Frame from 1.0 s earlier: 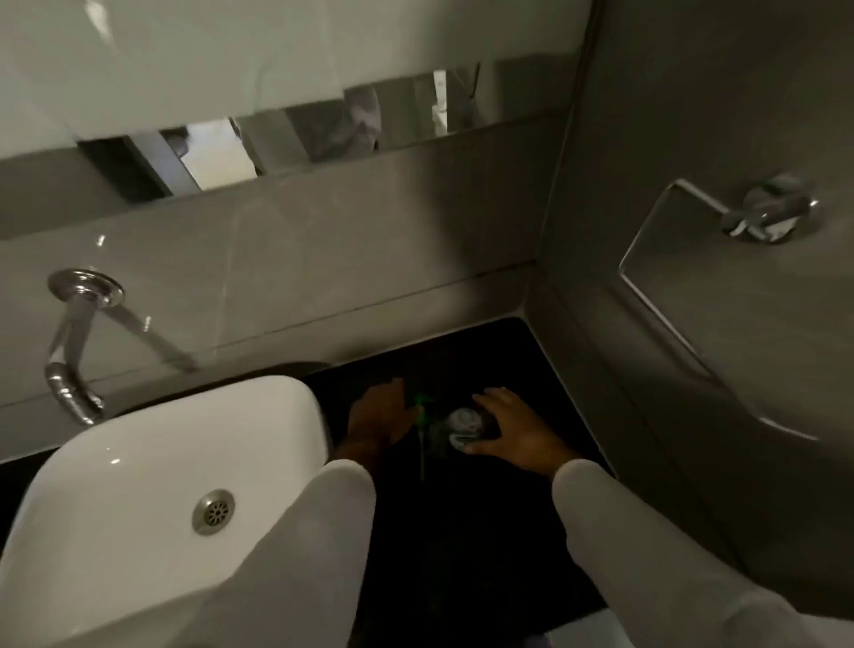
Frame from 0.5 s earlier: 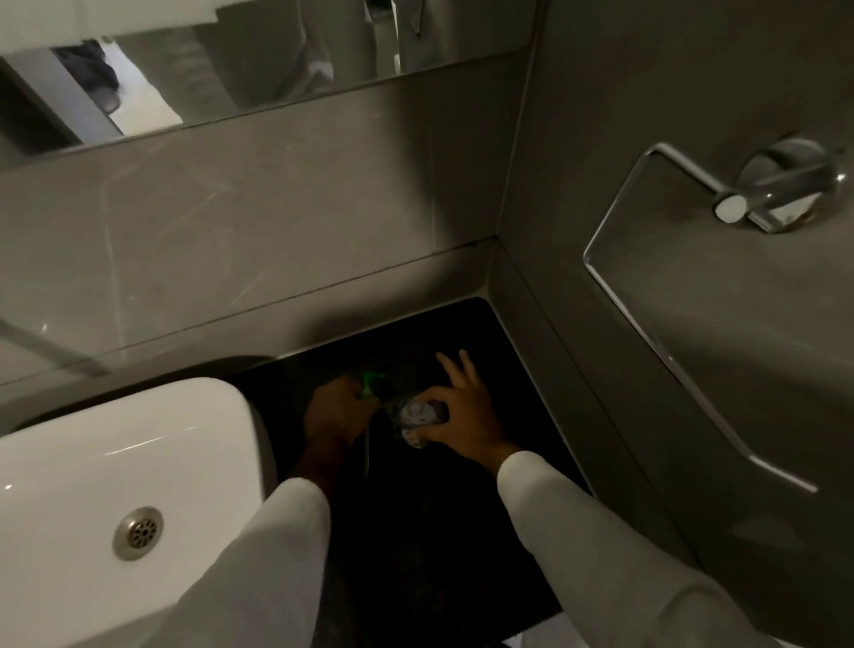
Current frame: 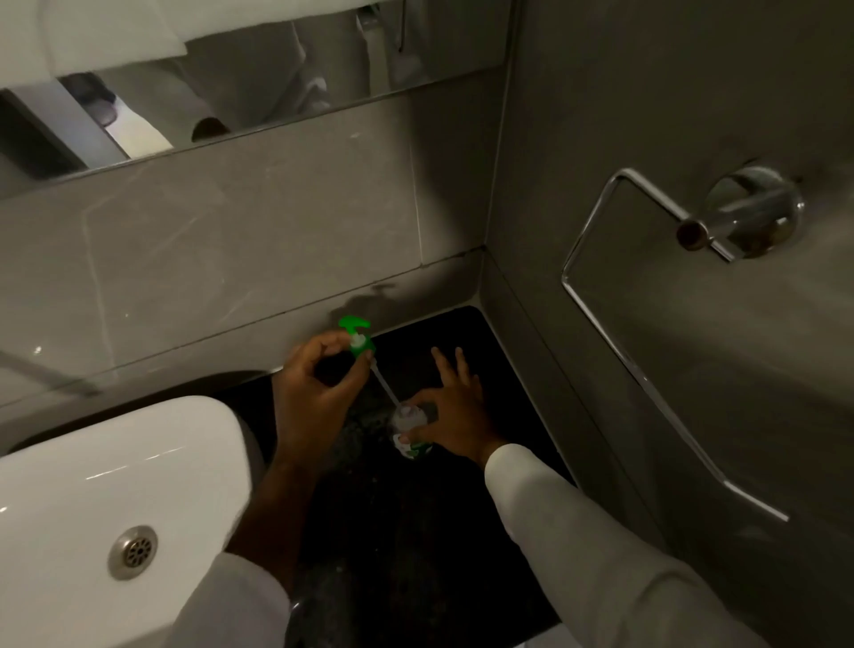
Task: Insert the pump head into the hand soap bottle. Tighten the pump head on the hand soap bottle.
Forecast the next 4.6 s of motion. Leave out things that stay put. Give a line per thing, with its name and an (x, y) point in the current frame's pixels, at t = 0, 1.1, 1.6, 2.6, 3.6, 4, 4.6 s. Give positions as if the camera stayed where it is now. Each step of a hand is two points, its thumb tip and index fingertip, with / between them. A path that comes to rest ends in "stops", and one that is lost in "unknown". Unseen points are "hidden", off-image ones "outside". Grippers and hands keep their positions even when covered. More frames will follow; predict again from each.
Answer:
green pump head with tube: (362, 345) (401, 400) (402, 396) (400, 392) (394, 401) (399, 406) (404, 431)
left hand: (365, 356)/(352, 340) (407, 419)/(377, 374) (399, 412)/(385, 381) (405, 407)/(399, 381) (396, 391)/(398, 380) (402, 381)/(391, 393) (422, 412)/(394, 421)

